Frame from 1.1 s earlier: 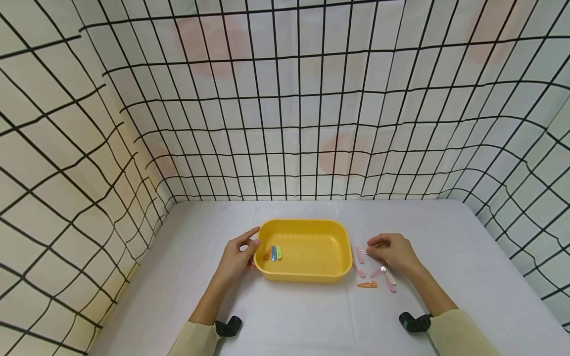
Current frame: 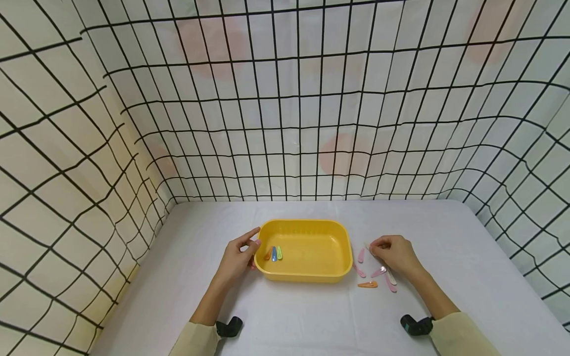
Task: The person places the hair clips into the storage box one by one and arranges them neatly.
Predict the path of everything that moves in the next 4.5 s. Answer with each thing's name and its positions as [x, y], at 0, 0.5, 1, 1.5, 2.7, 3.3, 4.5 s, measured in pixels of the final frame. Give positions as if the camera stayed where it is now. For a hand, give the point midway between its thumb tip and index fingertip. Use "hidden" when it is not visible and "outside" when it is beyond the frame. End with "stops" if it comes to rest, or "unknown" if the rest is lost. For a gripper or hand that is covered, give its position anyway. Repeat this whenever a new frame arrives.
white hair clip: [368, 248] [373, 247] [372, 242] [363, 231] [315, 227] [297, 232] [284, 252]
right hand: [374, 248] [376, 244] [376, 238] [368, 227] [320, 227] [302, 232] [291, 251]

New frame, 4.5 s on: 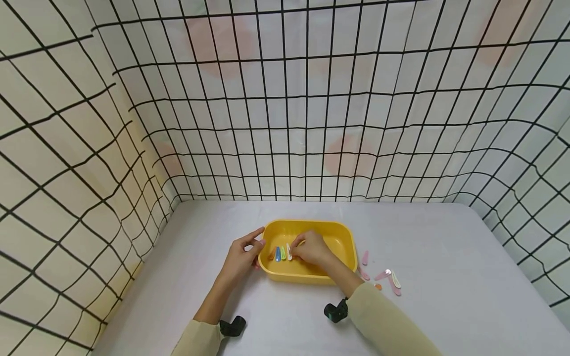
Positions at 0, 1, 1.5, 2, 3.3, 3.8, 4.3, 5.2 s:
right hand: [295, 251] [293, 253] [297, 249] [311, 240] [376, 241] [389, 258] [388, 269] [388, 270]

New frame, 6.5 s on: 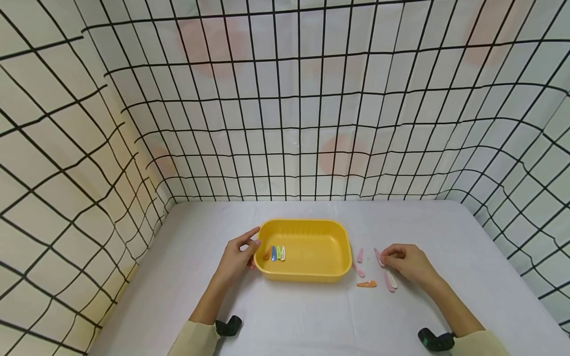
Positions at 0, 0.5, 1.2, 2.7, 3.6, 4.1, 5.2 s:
glossy pink hair clip: [379, 257] [376, 248] [360, 232] [309, 232] [293, 241] [291, 249] [287, 253]
right hand: [384, 258] [380, 247] [366, 232] [315, 232] [300, 242] [296, 248] [293, 252]

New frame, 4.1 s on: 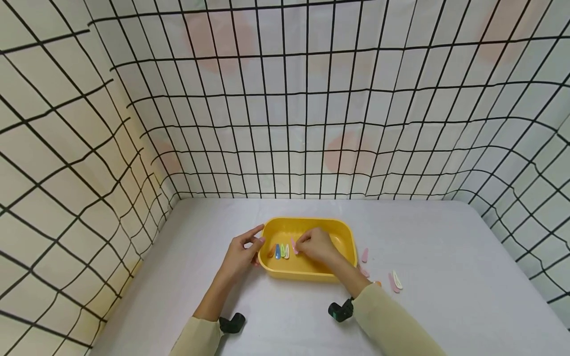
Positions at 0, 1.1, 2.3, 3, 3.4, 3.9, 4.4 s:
right hand: [300, 247] [297, 251] [318, 236] [355, 230] [371, 234] [378, 244] [374, 250]

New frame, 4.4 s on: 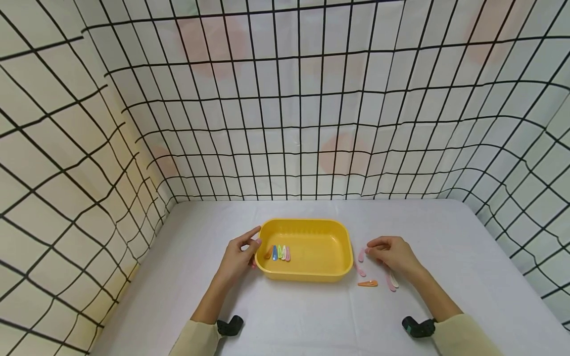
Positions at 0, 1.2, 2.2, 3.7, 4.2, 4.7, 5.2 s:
pink hair clip: [362, 255] [364, 253] [368, 250] [359, 229] [339, 228] [315, 230] [301, 237]
right hand: [370, 249] [366, 253] [372, 248] [363, 226] [344, 224] [321, 228] [307, 235]

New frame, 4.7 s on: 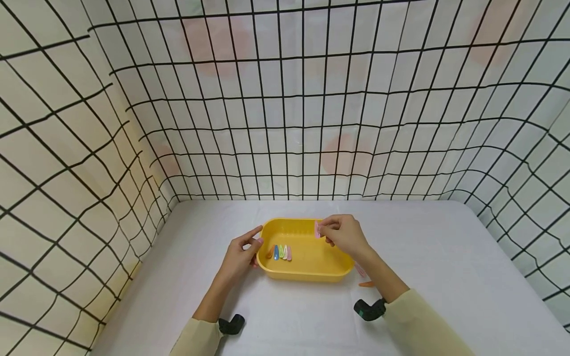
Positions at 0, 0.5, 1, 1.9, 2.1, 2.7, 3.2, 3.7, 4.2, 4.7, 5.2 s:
pink hair clip: [317, 229] [303, 237] [299, 243] [294, 253] stops
right hand: [322, 228] [308, 235] [303, 241] [299, 251] [299, 252] [298, 252] [301, 246] [315, 239] [345, 236] [373, 242] [391, 252]

